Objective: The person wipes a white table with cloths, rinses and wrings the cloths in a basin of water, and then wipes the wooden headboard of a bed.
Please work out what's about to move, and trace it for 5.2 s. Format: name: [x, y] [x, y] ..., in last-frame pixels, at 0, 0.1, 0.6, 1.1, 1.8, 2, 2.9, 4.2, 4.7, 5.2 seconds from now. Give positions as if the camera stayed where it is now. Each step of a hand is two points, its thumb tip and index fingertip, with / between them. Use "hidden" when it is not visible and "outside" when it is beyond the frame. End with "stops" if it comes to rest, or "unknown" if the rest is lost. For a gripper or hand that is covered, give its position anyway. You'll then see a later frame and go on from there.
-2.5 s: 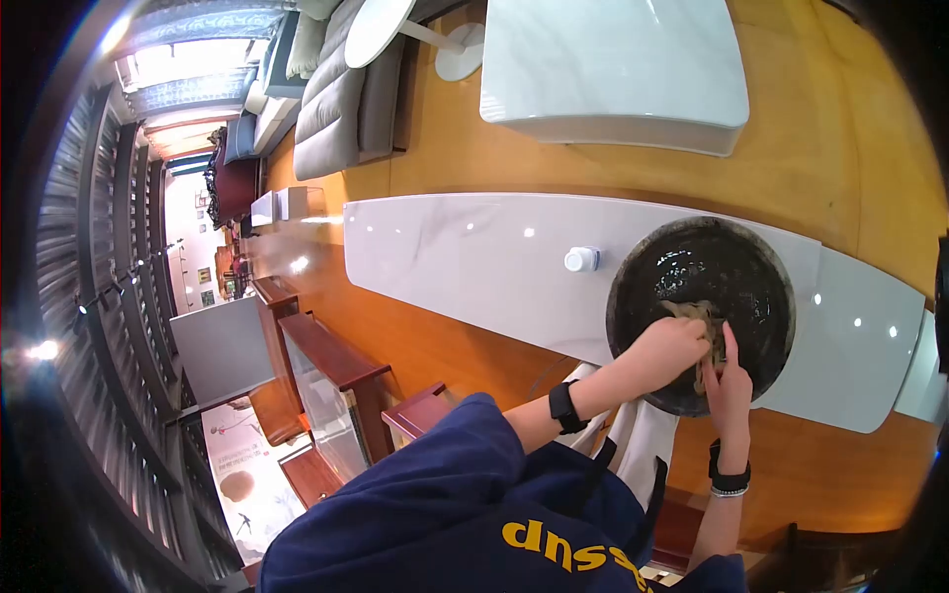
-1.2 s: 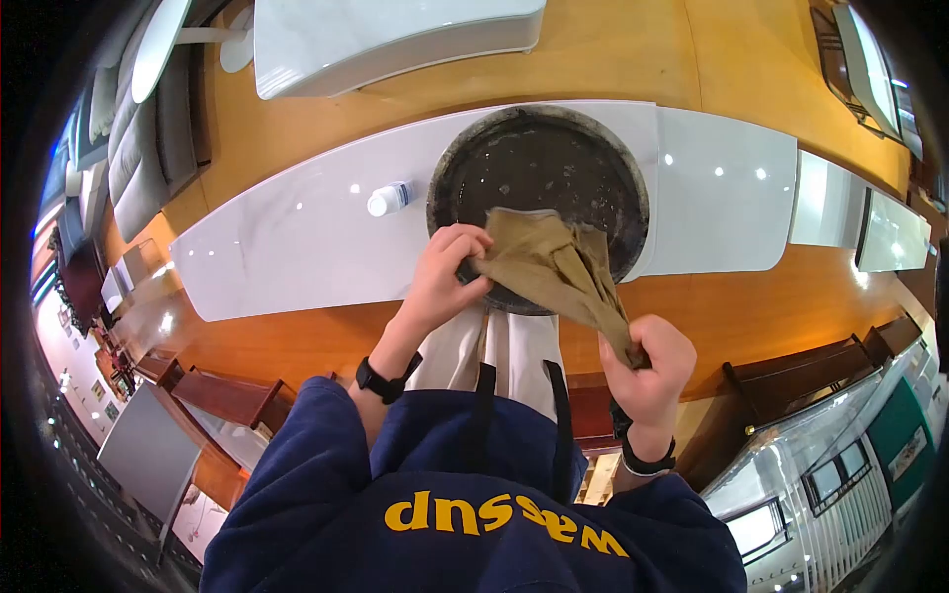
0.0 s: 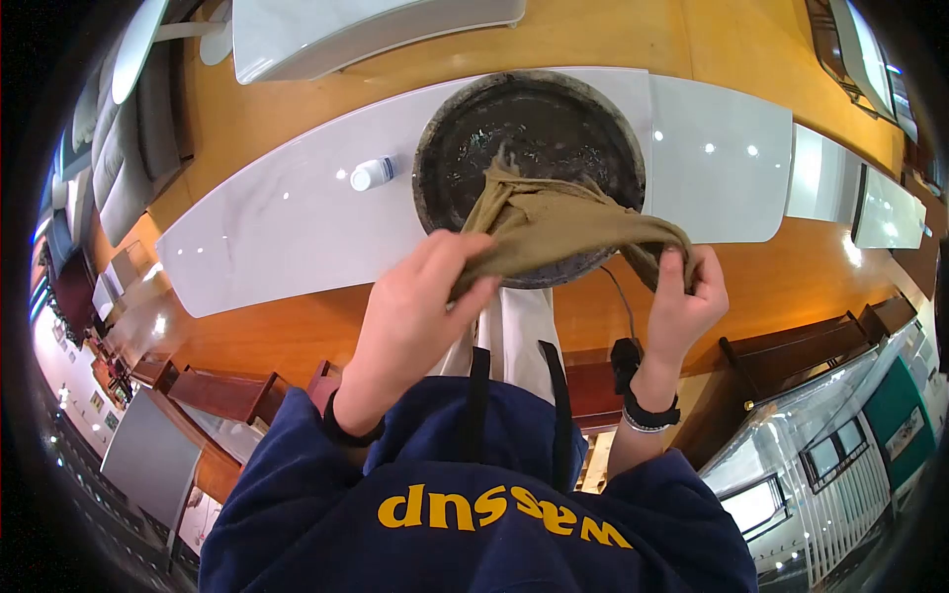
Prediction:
olive green cloth: [564, 225] [569, 235] [604, 241] [570, 236] [534, 182] [543, 184] [516, 224] [514, 221] [534, 241] [532, 226]
left hand: [488, 279]/[481, 245] [501, 309]/[498, 270] [513, 296]/[505, 280] [509, 270]/[487, 259] [493, 232]/[493, 210] [500, 213]/[486, 197] [501, 213]/[492, 207] [511, 190]/[488, 183] [512, 221]/[526, 188] [511, 223]/[531, 206]
right hand: [661, 241]/[668, 269] [678, 241]/[677, 260] [707, 252]/[700, 236] [660, 253]/[650, 252] [539, 222]/[540, 212] [542, 214]/[547, 208] [535, 236]/[543, 234] [504, 285]/[503, 273] [588, 300]/[581, 287] [571, 180]/[549, 179]

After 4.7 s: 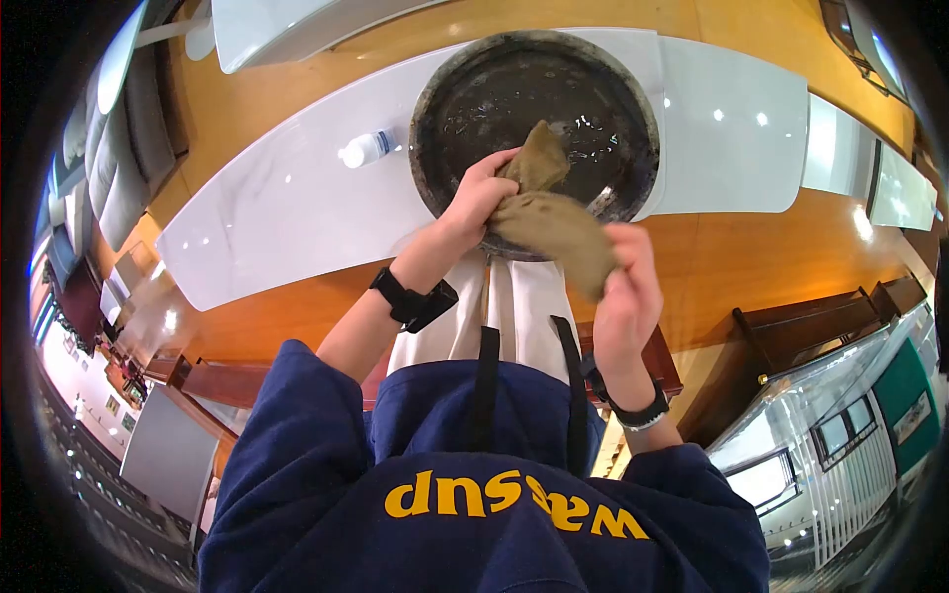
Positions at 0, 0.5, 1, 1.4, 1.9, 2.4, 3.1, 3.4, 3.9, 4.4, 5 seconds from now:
olive green cloth: [543, 212] [539, 196] [523, 193] [533, 202] [549, 191] [538, 218] [533, 194] [542, 221] [564, 242] [557, 260] [515, 198]
left hand: [518, 191]/[531, 155] [517, 193]/[537, 174] [482, 179]/[496, 172] [523, 158]/[527, 158] [545, 161]/[535, 163] [553, 182]/[542, 179] [532, 162]/[537, 140] [544, 190]/[564, 160] [580, 221]/[618, 211] [586, 243]/[599, 233] [555, 180]/[557, 173]
right hand: [606, 279]/[597, 265] [581, 145]/[557, 144] [562, 150]/[552, 142] [542, 163]/[538, 158] [565, 166]/[549, 165] [537, 171]/[514, 176] [558, 169]/[522, 165] [566, 212]/[517, 206] [611, 228]/[522, 229] [532, 296]/[514, 262] [483, 240]/[494, 192]

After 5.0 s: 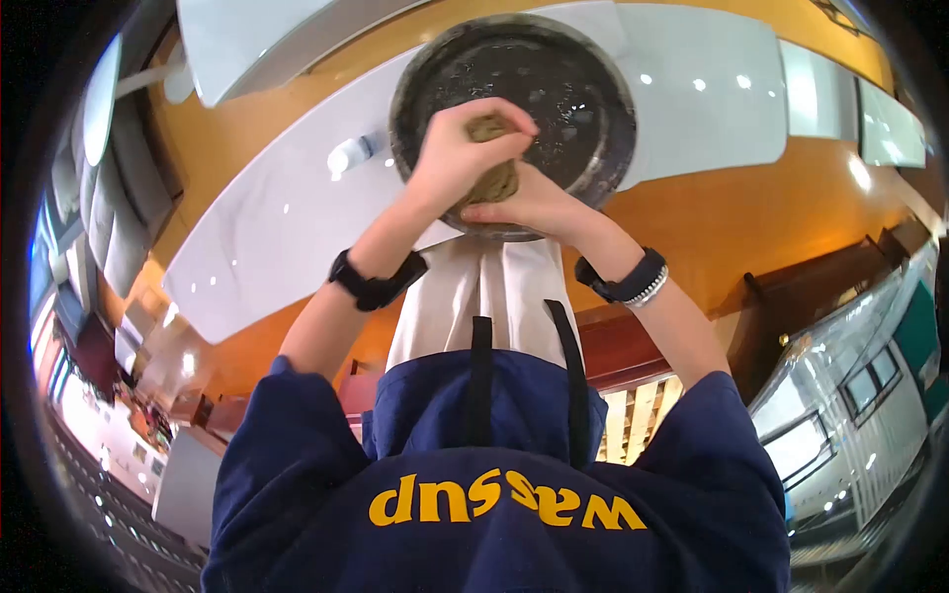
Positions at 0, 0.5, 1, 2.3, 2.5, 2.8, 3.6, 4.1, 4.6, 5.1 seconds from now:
olive green cloth: [491, 166] [488, 256] [499, 217] [575, 526] [559, 534] [538, 540] [500, 546] [431, 533] [393, 538] [356, 525]
left hand: [524, 139]/[525, 133] [533, 244]/[549, 226] [556, 205]/[571, 204] [586, 535]/[599, 524] [566, 537]/[584, 532] [543, 544]/[557, 541] [531, 554]/[522, 543] [451, 534]/[444, 526] [396, 544]/[403, 542] [359, 531]/[365, 527]
right hand: [465, 213]/[472, 169] [468, 298]/[436, 289] [447, 239]/[464, 207] [574, 534]/[584, 515] [553, 543]/[561, 530] [525, 546]/[531, 535] [482, 552]/[490, 540] [410, 538]/[417, 536] [391, 540]/[396, 534] [355, 524]/[357, 521]

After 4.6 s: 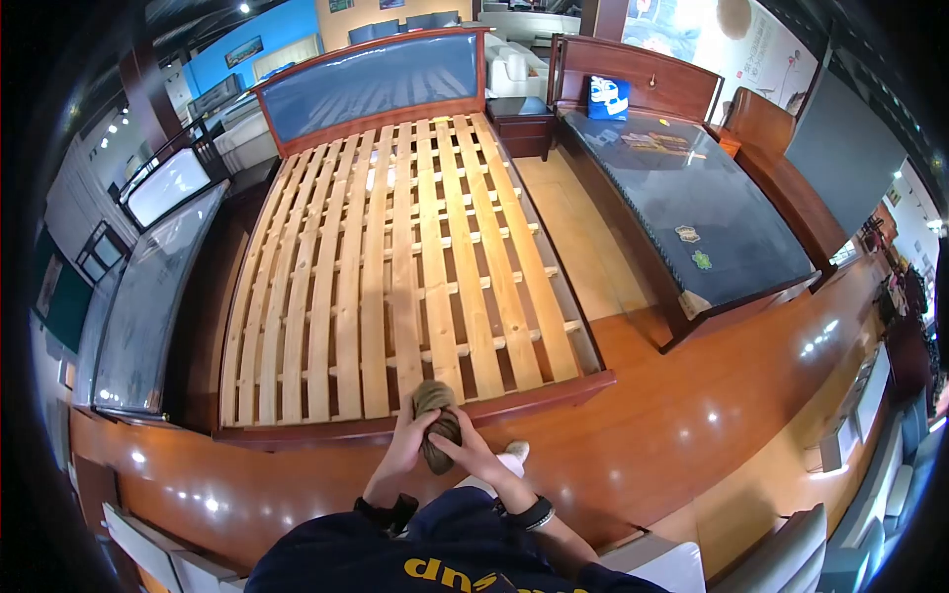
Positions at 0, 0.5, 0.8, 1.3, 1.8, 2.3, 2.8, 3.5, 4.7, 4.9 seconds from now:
olive green cloth: [437, 423] [571, 342] [613, 326] [696, 303] [675, 256] [656, 210] [622, 151] [561, 89] [524, 82] [514, 84]
olive green cloth: hidden hidden hidden hidden [716, 245] [699, 196] [654, 140] [598, 94] [561, 78] [552, 84]
left hand: [433, 407]/[429, 388] [573, 323]/[564, 314] [614, 302]/[602, 296] [692, 290]/[683, 297] [674, 256]/[669, 255] [654, 203]/[650, 205] [619, 144]/[613, 148] [562, 90]/[555, 89] [522, 80]/[514, 79] [514, 83]/[508, 83]
right hand: [434, 434]/[442, 408] [572, 345]/[572, 337] [622, 317]/[613, 317] [706, 291]/[697, 298] [728, 245]/[721, 250] [710, 190]/[703, 191] [663, 136]/[662, 136] [605, 91]/[606, 91] [564, 76]/[566, 77] [555, 82]/[557, 84]

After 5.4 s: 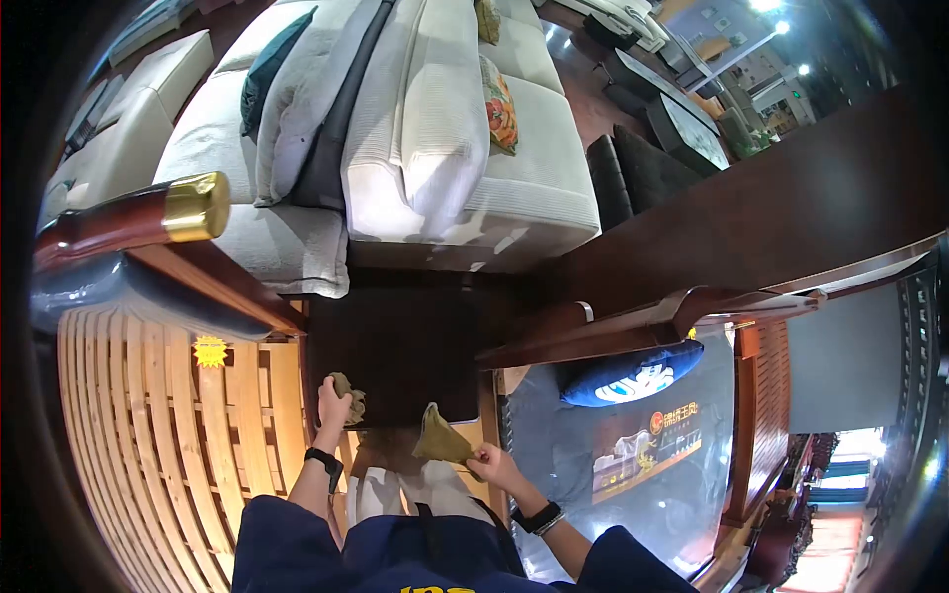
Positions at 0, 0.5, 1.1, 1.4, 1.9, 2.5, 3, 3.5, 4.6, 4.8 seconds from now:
olive green cloth: [347, 400] [349, 385] [357, 385] [334, 379] [334, 391] [336, 408] [376, 413] hidden [341, 406] [342, 405]
olive green cloth: [440, 439] [438, 390] [404, 370] [407, 373] [388, 343] [397, 399] [464, 367] [394, 402] [352, 349] [330, 316]
left hand: [347, 395]/[331, 376] [339, 385]/[328, 367] [352, 388]/[345, 380] [320, 385]/[314, 368] [318, 402]/[315, 384] [336, 426]/[318, 411] [396, 418]/[399, 408] unknown
right hand: [467, 460]/[479, 460] [444, 412]/[452, 407] [426, 378]/[419, 354] [422, 355]/[418, 334] [396, 345]/[382, 331] [402, 424]/[385, 413] [461, 378]/[468, 365] [374, 415]/[363, 410] [321, 348]/[311, 339] [341, 317]/[334, 305]

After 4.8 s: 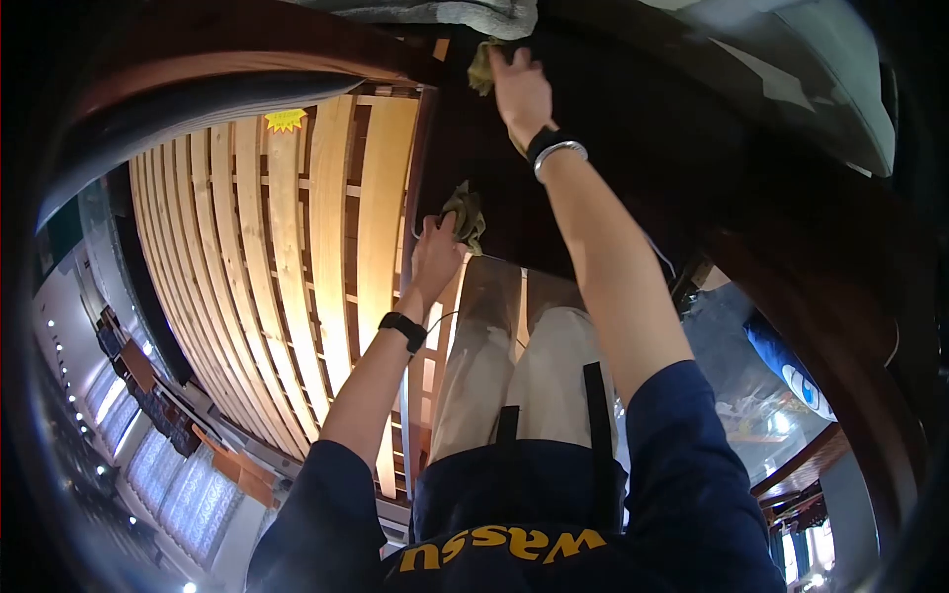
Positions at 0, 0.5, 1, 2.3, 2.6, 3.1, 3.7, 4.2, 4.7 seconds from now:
olive green cloth: [464, 216] [465, 215] [464, 197] [442, 172] [433, 215] [437, 171] [425, 201] [470, 141] [519, 206]
olive green cloth: [483, 70] [653, 150] [616, 240] [637, 160] [573, 231] [571, 130] [513, 228] [659, 108] [600, 249]
left hand: [456, 243]/[452, 211] [461, 242]/[454, 214] [459, 207]/[444, 171] [441, 163]/[417, 138] [437, 227]/[402, 211] [438, 170]/[410, 154] [437, 232]/[422, 207] [480, 145]/[466, 117] [560, 266]/[570, 253]
right hand: [506, 75]/[497, 53] [689, 153]/[717, 137] [604, 272]/[630, 244] [654, 169]/[651, 137] [563, 278]/[546, 249] [597, 141]/[578, 112] [507, 259]/[480, 246] [666, 126]/[668, 97] [603, 292]/[596, 269]

